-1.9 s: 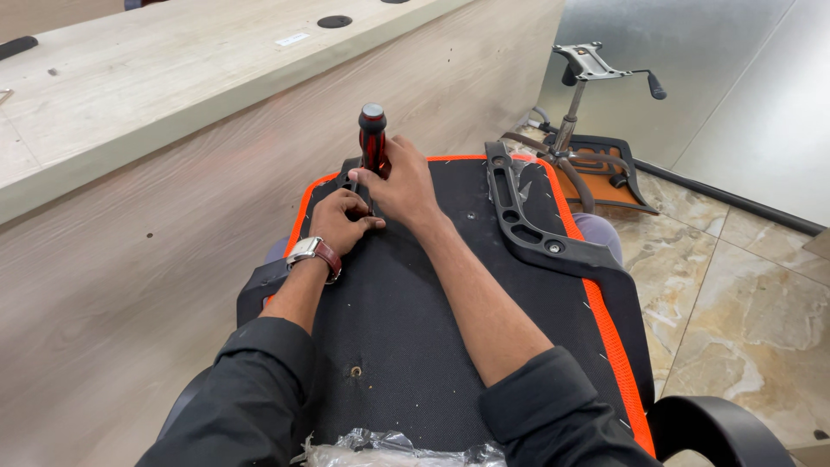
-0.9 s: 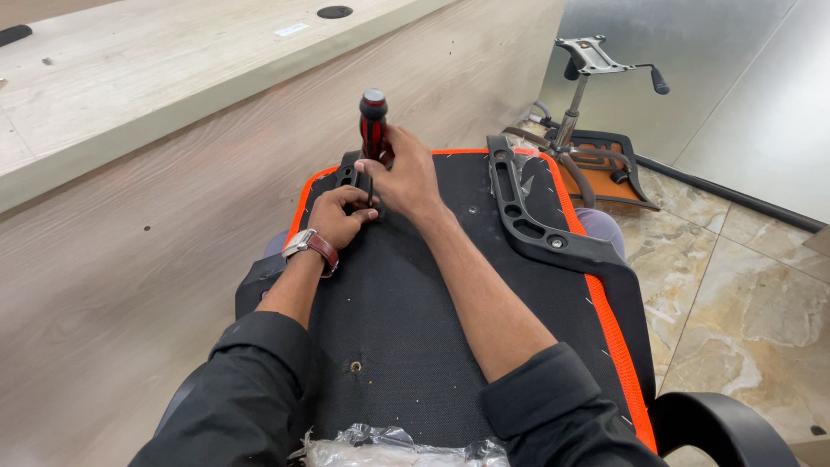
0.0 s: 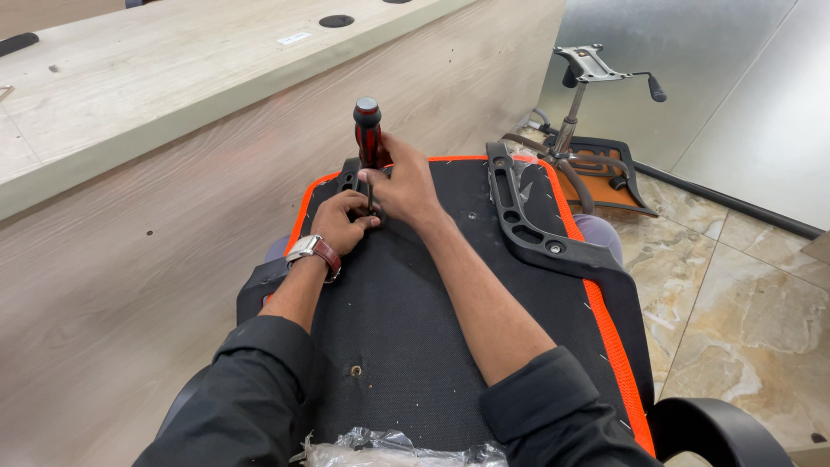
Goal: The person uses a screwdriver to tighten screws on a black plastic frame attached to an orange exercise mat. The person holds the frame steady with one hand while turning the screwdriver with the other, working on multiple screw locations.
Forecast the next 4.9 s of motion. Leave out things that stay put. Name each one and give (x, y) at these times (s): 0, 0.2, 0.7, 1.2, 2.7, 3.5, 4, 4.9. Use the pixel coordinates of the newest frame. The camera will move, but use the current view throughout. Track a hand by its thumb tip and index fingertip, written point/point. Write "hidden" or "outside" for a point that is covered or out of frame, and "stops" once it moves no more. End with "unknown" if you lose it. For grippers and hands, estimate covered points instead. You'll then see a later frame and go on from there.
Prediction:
right hand: (358, 171)/(367, 133) (355, 173)/(369, 152) (357, 170)/(372, 157) (358, 171)/(372, 152) (359, 169)/(364, 139) (359, 170)/(367, 138) (363, 168)/(368, 139) (361, 169)/(366, 145)

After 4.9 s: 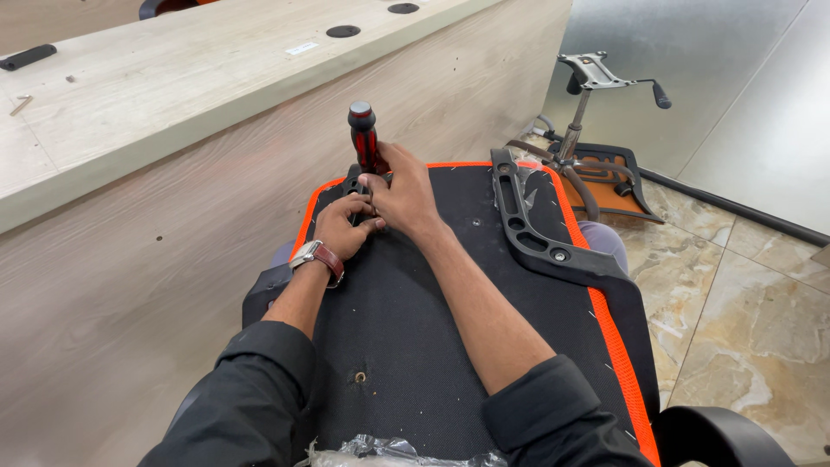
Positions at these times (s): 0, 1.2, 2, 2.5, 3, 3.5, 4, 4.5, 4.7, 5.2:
left hand: (380, 227)/(373, 217) (382, 220)/(379, 210) (379, 219)/(376, 212) (379, 219)/(377, 216) (381, 220)/(375, 212) (379, 220)/(376, 213) (381, 221)/(378, 214) (380, 219)/(374, 211) (375, 218)/(380, 209) (373, 211)/(378, 212)
right hand: (363, 177)/(367, 153) (371, 167)/(375, 131) (359, 174)/(368, 142) (359, 172)/(372, 151) (358, 172)/(372, 153) (358, 177)/(370, 157) (364, 175)/(372, 152) (355, 179)/(363, 148) (358, 175)/(369, 149) (368, 168)/(383, 142)

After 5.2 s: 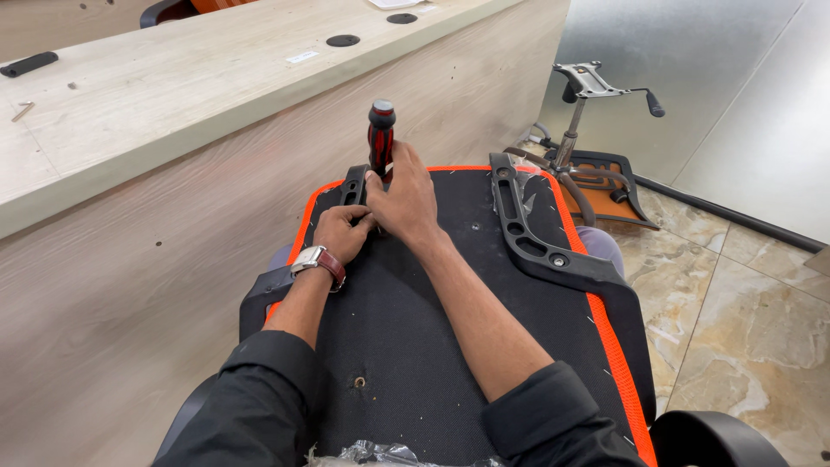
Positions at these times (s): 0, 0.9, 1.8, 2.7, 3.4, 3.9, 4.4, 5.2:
left hand: (374, 217)/(378, 218) (382, 224)/(378, 217) (386, 229)/(377, 222) (382, 231)/(376, 224) (385, 226)/(377, 216) (388, 226)/(383, 217) (380, 223)/(378, 211) (388, 228)/(380, 221)
right hand: (370, 175)/(384, 149) (367, 175)/(377, 147) (359, 176)/(375, 165) (354, 184)/(370, 167) (364, 177)/(372, 160) (373, 178)/(373, 152) (364, 175)/(374, 161) (371, 178)/(375, 153)

